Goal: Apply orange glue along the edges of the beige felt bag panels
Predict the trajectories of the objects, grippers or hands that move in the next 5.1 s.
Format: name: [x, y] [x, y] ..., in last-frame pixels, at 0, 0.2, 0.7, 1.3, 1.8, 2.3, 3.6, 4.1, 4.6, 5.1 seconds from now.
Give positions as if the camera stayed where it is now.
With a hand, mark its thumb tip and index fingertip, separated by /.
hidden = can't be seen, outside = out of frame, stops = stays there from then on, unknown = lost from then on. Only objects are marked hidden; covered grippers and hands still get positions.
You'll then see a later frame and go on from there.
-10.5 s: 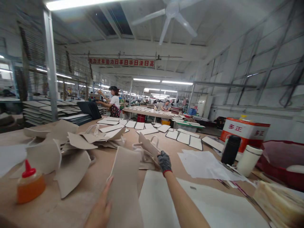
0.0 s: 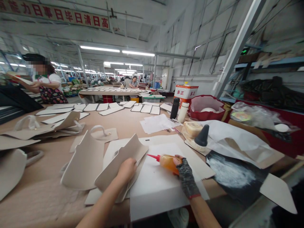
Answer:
orange glue bottle with red nozzle: [169, 163] [166, 160] [165, 154] [166, 153] [166, 152] [165, 153] [166, 152] [165, 160] [162, 169] [160, 176]
right hand: [175, 159]/[176, 156] [172, 156]/[174, 154] [168, 149]/[171, 148] [168, 150]/[171, 146] [169, 148]/[171, 147] [168, 148]/[170, 148] [168, 148]/[171, 148] [166, 154]/[169, 153] [165, 161]/[167, 160] [163, 168]/[165, 167]

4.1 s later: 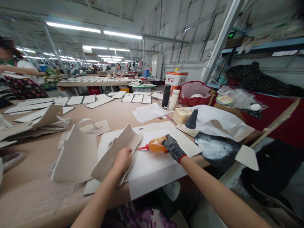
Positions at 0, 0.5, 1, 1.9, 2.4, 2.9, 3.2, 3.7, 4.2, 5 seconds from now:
orange glue bottle with red nozzle: [158, 145] [156, 153] [155, 160] [162, 146] [165, 140] [162, 142] [163, 143] [166, 143] [166, 143] [163, 149]
beige felt bag panel with handle: [116, 153] [117, 152] [118, 152] [119, 152] [118, 154] [119, 154] [123, 152] [141, 111] stops
left hand: [130, 152]/[133, 152] [132, 153]/[133, 154] [132, 153]/[133, 154] [133, 153]/[134, 155] [134, 157]/[138, 154] [138, 145]/[142, 142] [119, 152]/[121, 142] [133, 116]/[130, 112] outside/[140, 214] unknown
right hand: [159, 140]/[162, 139] [159, 146]/[161, 145] [158, 152]/[159, 151] unknown

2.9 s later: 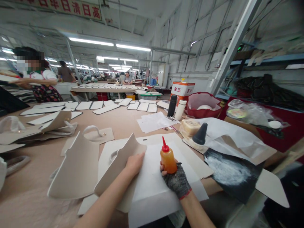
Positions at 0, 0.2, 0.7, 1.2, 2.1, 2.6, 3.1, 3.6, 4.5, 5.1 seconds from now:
orange glue bottle with red nozzle: [168, 159] [168, 160] [173, 161] [172, 161] [169, 168] [168, 164] [162, 160] [162, 161] [162, 156] [161, 153]
beige felt bag panel with handle: [76, 169] [76, 169] [76, 169] [76, 169] [76, 169] [76, 169] [70, 162] [120, 166] stops
beige felt bag panel with handle: [120, 165] [125, 163] [146, 120] stops
left hand: [142, 160]/[145, 156] [121, 167]/[124, 155] [139, 128]/[135, 123] outside unknown
right hand: [172, 159]/[165, 160] [172, 157]/[165, 161] [176, 162]/[168, 160] [176, 163]/[168, 161] [170, 167]/[165, 165] [167, 162]/[162, 162] [166, 159]/[162, 159] [167, 158]/[163, 159] unknown

